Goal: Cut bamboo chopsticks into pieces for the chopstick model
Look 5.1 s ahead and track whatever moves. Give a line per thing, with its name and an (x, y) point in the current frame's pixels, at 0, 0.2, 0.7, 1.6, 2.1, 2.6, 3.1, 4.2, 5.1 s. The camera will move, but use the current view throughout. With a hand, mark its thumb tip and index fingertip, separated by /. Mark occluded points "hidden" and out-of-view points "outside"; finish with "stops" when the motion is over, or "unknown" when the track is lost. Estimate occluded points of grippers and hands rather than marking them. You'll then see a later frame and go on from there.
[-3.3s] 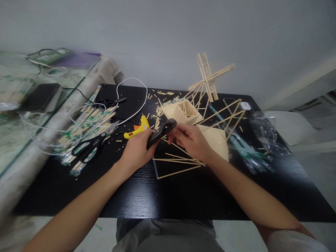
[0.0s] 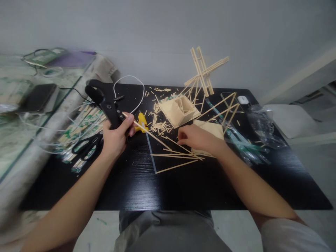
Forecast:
black cutting shears: (108, 107) (116, 111) (134, 106) (155, 117) (154, 115) (149, 110) (151, 110) (151, 127) (146, 115)
bamboo chopstick: (147, 131) (149, 137) (157, 137) (165, 133) (164, 135) (164, 134) (163, 134) (163, 134) (165, 126)
short bamboo chopstick piece: (178, 144) (178, 144) (174, 140) (166, 135) (166, 137) (166, 136) (166, 138) (166, 139) (186, 134)
left hand: (135, 115)/(133, 120) (140, 118)/(138, 124) (155, 118)/(151, 124) (163, 129)/(162, 126) (165, 130)/(162, 126) (166, 128)/(161, 127) (167, 127)/(162, 127) (134, 137)/(138, 127) (145, 121)/(140, 116)
right hand: (179, 143)/(181, 142) (179, 145)/(177, 143) (166, 134)/(166, 134) (161, 139)/(160, 139) (160, 140)/(161, 143) (160, 140)/(161, 144) (160, 135)/(157, 137) (158, 136)/(156, 136) (182, 135)/(184, 136)

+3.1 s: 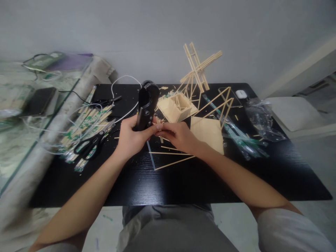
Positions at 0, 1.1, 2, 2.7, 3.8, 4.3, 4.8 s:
black cutting shears: (146, 108) (148, 125) (142, 114) (157, 129) (154, 124) (154, 121) (156, 125)
bamboo chopstick: (160, 132) (160, 132) (161, 124) (172, 147) (182, 146) (176, 138) (176, 143)
short bamboo chopstick piece: (161, 134) (162, 136) (182, 130) hidden hidden hidden hidden
left hand: (163, 124)/(158, 124) (131, 135)/(135, 126) (141, 119)/(137, 115) (152, 131)/(145, 139) (153, 126)/(146, 142) (151, 125)/(147, 136) (153, 130)/(145, 127)
right hand: (157, 133)/(154, 134) (155, 133)/(153, 134) (179, 132)/(182, 133) (168, 139)/(162, 121) (172, 136)/(170, 121) (168, 133)/(166, 127) (165, 132)/(164, 127)

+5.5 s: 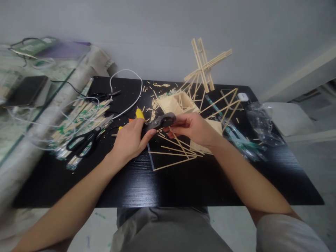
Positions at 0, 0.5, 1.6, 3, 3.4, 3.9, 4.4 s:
black cutting shears: (158, 123) (158, 123) (152, 114) (147, 112) (152, 119) (156, 124) (157, 125)
bamboo chopstick: hidden hidden hidden (169, 119) (176, 131) (178, 136) (178, 138)
left hand: (153, 128)/(146, 127) (154, 129)/(146, 127) (145, 120)/(145, 135) (145, 119)/(150, 132) (152, 127)/(151, 125) (156, 131)/(150, 128) (157, 133)/(151, 127)
right hand: (167, 131)/(165, 127) (167, 132)/(165, 128) (157, 160)/(153, 160) (168, 122)/(171, 119) (164, 123)/(161, 120) (163, 123)/(168, 123) (163, 125)/(168, 126)

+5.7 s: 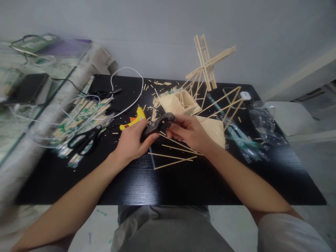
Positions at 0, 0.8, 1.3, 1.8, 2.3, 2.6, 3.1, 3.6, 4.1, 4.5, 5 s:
black cutting shears: (157, 125) (157, 125) (157, 125) (158, 124) (151, 130) (147, 119) (103, 99) (117, 102) (151, 112) (146, 113) (142, 112)
short bamboo chopstick piece: (180, 139) (180, 139) (180, 139) (180, 139) (180, 139) (180, 139) (180, 139) (179, 138) (162, 139) (161, 139) (159, 139)
bamboo chopstick: (179, 141) (179, 140) (181, 140) (182, 140) (182, 139) (172, 147) (148, 115) (154, 135) (160, 136) stops
left hand: (157, 133)/(150, 130) (157, 133)/(153, 128) (157, 130)/(147, 136) (158, 131)/(153, 131) (151, 120)/(156, 143) (157, 125)/(157, 135) (132, 107)/(129, 108) (143, 115)/(137, 120) (157, 122)/(151, 122) (157, 126)/(153, 124) (160, 131)/(154, 127)
right hand: (165, 124)/(168, 132) (166, 123)/(166, 132) (166, 118)/(165, 129) (166, 120)/(167, 132) (166, 120)/(160, 124) (177, 107)/(178, 110) (174, 125)/(183, 127) (181, 136)/(177, 134) (157, 135)/(156, 135) (156, 136)/(155, 139) (156, 142)/(154, 145)

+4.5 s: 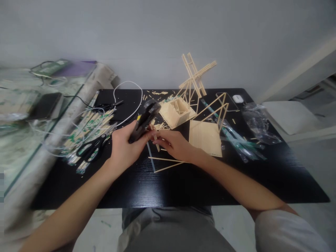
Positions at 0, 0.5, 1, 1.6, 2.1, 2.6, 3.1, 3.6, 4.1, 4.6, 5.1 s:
black cutting shears: (144, 121) (140, 121) (142, 119) (146, 116) (145, 121) (145, 121) (135, 129) (143, 132) (144, 134) stops
left hand: (154, 132)/(151, 130) (157, 136)/(152, 133) (156, 134)/(151, 133) (159, 132)/(155, 132) (155, 134)/(152, 134) (157, 134)/(153, 134) (129, 140)/(130, 123) (133, 143)/(136, 127) (132, 144)/(135, 130) stops
right hand: (154, 141)/(153, 144) (155, 147)/(153, 149) (154, 146)/(154, 150) (155, 145)/(154, 148) (153, 145)/(153, 145) (154, 142)/(151, 144) (153, 141)/(152, 147) (154, 146)/(153, 149) stops

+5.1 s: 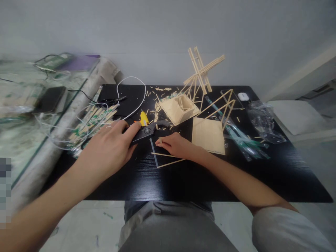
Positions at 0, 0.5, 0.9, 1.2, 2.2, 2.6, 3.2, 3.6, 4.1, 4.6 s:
black cutting shears: (148, 131) (146, 130) (146, 130) (145, 131) (147, 115) (158, 122) (156, 121) (159, 122) stops
short bamboo chopstick piece: (161, 141) (161, 142) (161, 141) (160, 141) (185, 131) (182, 142) hidden hidden hidden hidden
bamboo chopstick: (160, 140) (160, 140) (160, 140) (159, 140) (169, 125) (174, 139) (173, 134) (174, 133) (175, 137) (176, 138)
left hand: (136, 140)/(138, 127) (133, 139)/(138, 125) (132, 140)/(137, 126) (128, 142)/(134, 128) (149, 120)/(143, 120) (149, 126)/(149, 134) (152, 126)/(149, 134) (154, 128)/(149, 135) (154, 131)/(152, 134) (154, 128)/(148, 138)
right hand: (158, 144)/(155, 146) (159, 144)/(155, 145) (158, 144)/(155, 146) (159, 144)/(156, 146) (185, 136)/(184, 133) (181, 154)/(180, 152) (163, 125)/(165, 127) (163, 123)/(166, 129) (165, 126)/(165, 135) (162, 127)/(166, 126)

